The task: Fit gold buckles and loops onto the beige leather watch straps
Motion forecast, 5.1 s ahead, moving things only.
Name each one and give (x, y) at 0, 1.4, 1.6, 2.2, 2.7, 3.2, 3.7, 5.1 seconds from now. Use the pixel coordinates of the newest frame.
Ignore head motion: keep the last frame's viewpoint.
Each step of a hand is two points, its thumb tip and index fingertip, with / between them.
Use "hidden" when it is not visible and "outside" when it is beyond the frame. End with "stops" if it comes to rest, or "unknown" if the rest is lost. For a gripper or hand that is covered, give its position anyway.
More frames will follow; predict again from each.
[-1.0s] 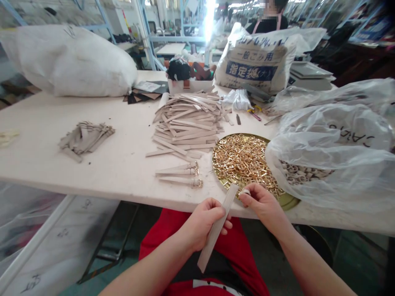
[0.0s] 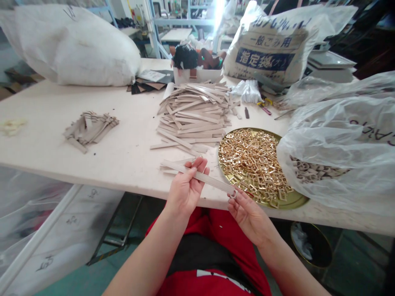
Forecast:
beige leather watch strap: (201, 177) (210, 231) (213, 232) (220, 206) (225, 193) (222, 202) (218, 201) (222, 208)
small beige leather loop: (233, 195) (241, 200) (233, 204) (223, 200) (225, 193) (222, 202) (217, 202) hidden
gold buckle: hidden hidden hidden (249, 187) (239, 194) (235, 203) (231, 208) (225, 208)
left hand: (197, 170)/(191, 166) (216, 212)/(227, 212) (230, 218)/(233, 221) (227, 202)/(227, 210) (236, 195)/(233, 196) (227, 206)/(227, 208) (224, 208)/(222, 211) (227, 208)/(223, 215)
right hand: (236, 195)/(235, 188) (243, 200)/(239, 197) (233, 207)/(230, 205) (250, 186)/(251, 191) (238, 190)/(243, 192) (231, 201)/(229, 213) (230, 214)/(226, 207) (231, 204)/(229, 208)

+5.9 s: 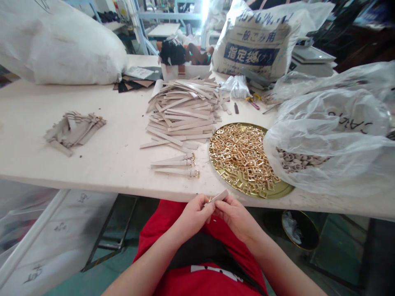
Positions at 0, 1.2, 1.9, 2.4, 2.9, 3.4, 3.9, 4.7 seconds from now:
beige leather watch strap: (211, 202) (221, 201) (220, 193) (219, 201) (210, 203) (209, 202) (207, 212) (210, 216)
gold buckle: (209, 200) (215, 199) hidden hidden (210, 199) (211, 198) (227, 201) (229, 211)
small beige leather loop: hidden hidden (241, 186) (230, 196) (220, 199) (218, 204) (216, 207) (215, 215)
left hand: (215, 203)/(211, 210) (225, 200)/(222, 207) (224, 193)/(226, 198) (220, 202)/(219, 212) (217, 205)/(220, 199) (215, 204)/(211, 198) (217, 215)/(216, 210) (220, 215)/(216, 216)
right hand: (214, 202)/(210, 201) (289, 162)/(288, 163) (234, 189)/(239, 192) (231, 195)/(233, 194) (221, 197)/(221, 195) (220, 200)/(216, 200) (222, 200)/(228, 207) (219, 211)/(218, 214)

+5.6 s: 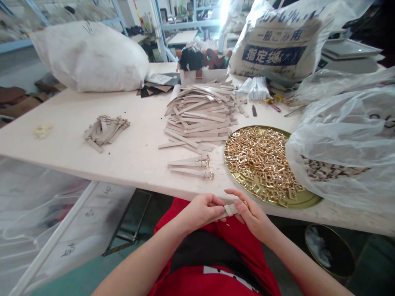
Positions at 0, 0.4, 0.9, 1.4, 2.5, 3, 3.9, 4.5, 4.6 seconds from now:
beige leather watch strap: (222, 213) (219, 208) (191, 165) stops
beige leather watch strap: (173, 145) (173, 145) (173, 145) (176, 131) (242, 214) (219, 182) (218, 230) (218, 221) (217, 220)
small beige leather loop: hidden hidden hidden hidden (283, 183) (254, 205) (248, 197) (247, 197) (245, 196)
left hand: (227, 210)/(227, 210) (227, 209)/(225, 215) (191, 149)/(192, 149) (181, 134)/(183, 135) (244, 198)/(242, 191) (218, 181)/(214, 175) (231, 212)/(241, 211) (233, 209)/(239, 217) (233, 207)/(239, 215)
right hand: (235, 201)/(225, 193) (228, 201)/(219, 194) (221, 184)/(217, 178) (225, 185)/(219, 182) (284, 182)/(283, 173) (253, 203)/(251, 207) (252, 194)/(247, 192) (249, 189)/(249, 197) (249, 189)/(246, 191)

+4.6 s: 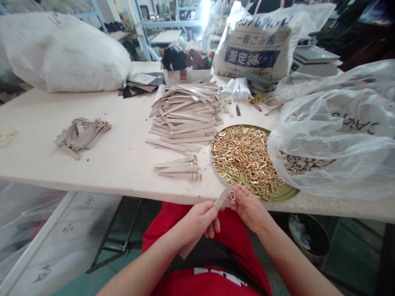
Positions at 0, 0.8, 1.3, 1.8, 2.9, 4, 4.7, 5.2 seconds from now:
beige leather watch strap: (206, 222) (213, 209) (210, 214) (211, 199) (207, 196) (208, 196) (210, 207) (207, 212)
small beige leather loop: (231, 196) (227, 191) (220, 209) (213, 198) (209, 188) (208, 196) (213, 205) hidden
gold buckle: hidden hidden hidden hidden (220, 190) (220, 199) (224, 194) (216, 202)
left hand: (220, 208)/(226, 215) (218, 206)/(222, 214) (219, 212)/(214, 227) (215, 198)/(217, 195) (221, 188)/(218, 190) (218, 195)/(215, 199) (214, 205)/(214, 213) (218, 205)/(216, 212)
right hand: (234, 189)/(232, 191) (230, 191)/(230, 192) (219, 212)/(219, 208) (222, 201)/(220, 197) (226, 189)/(223, 186) (220, 197)/(220, 196) (228, 192)/(225, 185) (221, 202)/(217, 196)

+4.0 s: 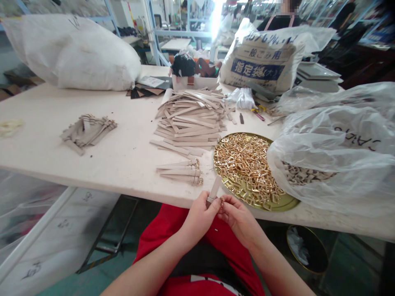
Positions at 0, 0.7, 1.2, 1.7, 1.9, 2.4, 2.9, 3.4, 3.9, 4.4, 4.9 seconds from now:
beige leather watch strap: (210, 200) (211, 211) (208, 216) (206, 222) (205, 222) (211, 219) (215, 217) (221, 210) (222, 213) (218, 215) (216, 218)
small beige leather loop: (210, 200) (214, 209) hidden hidden hidden hidden hidden hidden hidden hidden hidden
gold buckle: (222, 204) (226, 200) (218, 207) (215, 207) (214, 209) (218, 213) (217, 215) (219, 210) (221, 212) (220, 214) (219, 216)
left hand: (220, 200)/(217, 204) (216, 210)/(215, 218) (219, 210)/(217, 217) (220, 207)/(215, 215) (217, 207)/(214, 215) (218, 212)/(216, 223) (220, 217)/(216, 227) (224, 214)/(217, 223) (228, 217)/(220, 225) (224, 218)/(219, 223) (224, 224)/(216, 227)
right hand: (222, 202)/(222, 201) (230, 198)/(227, 191) (222, 207)/(218, 201) (219, 208)/(215, 206) (218, 209)/(217, 209) (222, 210)/(221, 215) (221, 215)/(220, 219) (226, 212)/(228, 215) (228, 215)/(232, 217) (225, 214)/(227, 217) (225, 218)/(226, 222)

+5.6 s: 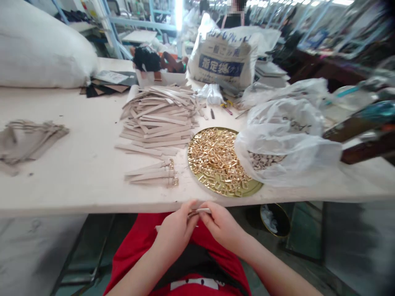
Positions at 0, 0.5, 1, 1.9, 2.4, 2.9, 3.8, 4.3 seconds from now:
beige leather watch strap: (191, 214) (198, 210) (198, 206) (192, 209) (191, 208) (188, 210) (186, 222) (183, 225)
gold buckle: (192, 211) (197, 209) (197, 204) hidden hidden (188, 207) (198, 211) (200, 215)
small beige leather loop: hidden hidden (264, 162) (201, 203) (199, 205) (195, 210) (194, 224) (191, 221)
left hand: (198, 216)/(198, 207) (204, 210)/(204, 216) (205, 205)/(205, 212) (197, 206)/(197, 216) (196, 209)/(194, 213) (193, 211)/(187, 207) (194, 223)/(194, 216) (192, 228)/(193, 220)
right hand: (202, 215)/(198, 218) (265, 160)/(265, 160) (264, 162)/(260, 164) (203, 200)/(196, 197) (200, 206)/(201, 209) (200, 208)/(198, 212) (196, 218)/(201, 219) (193, 218)/(195, 216)

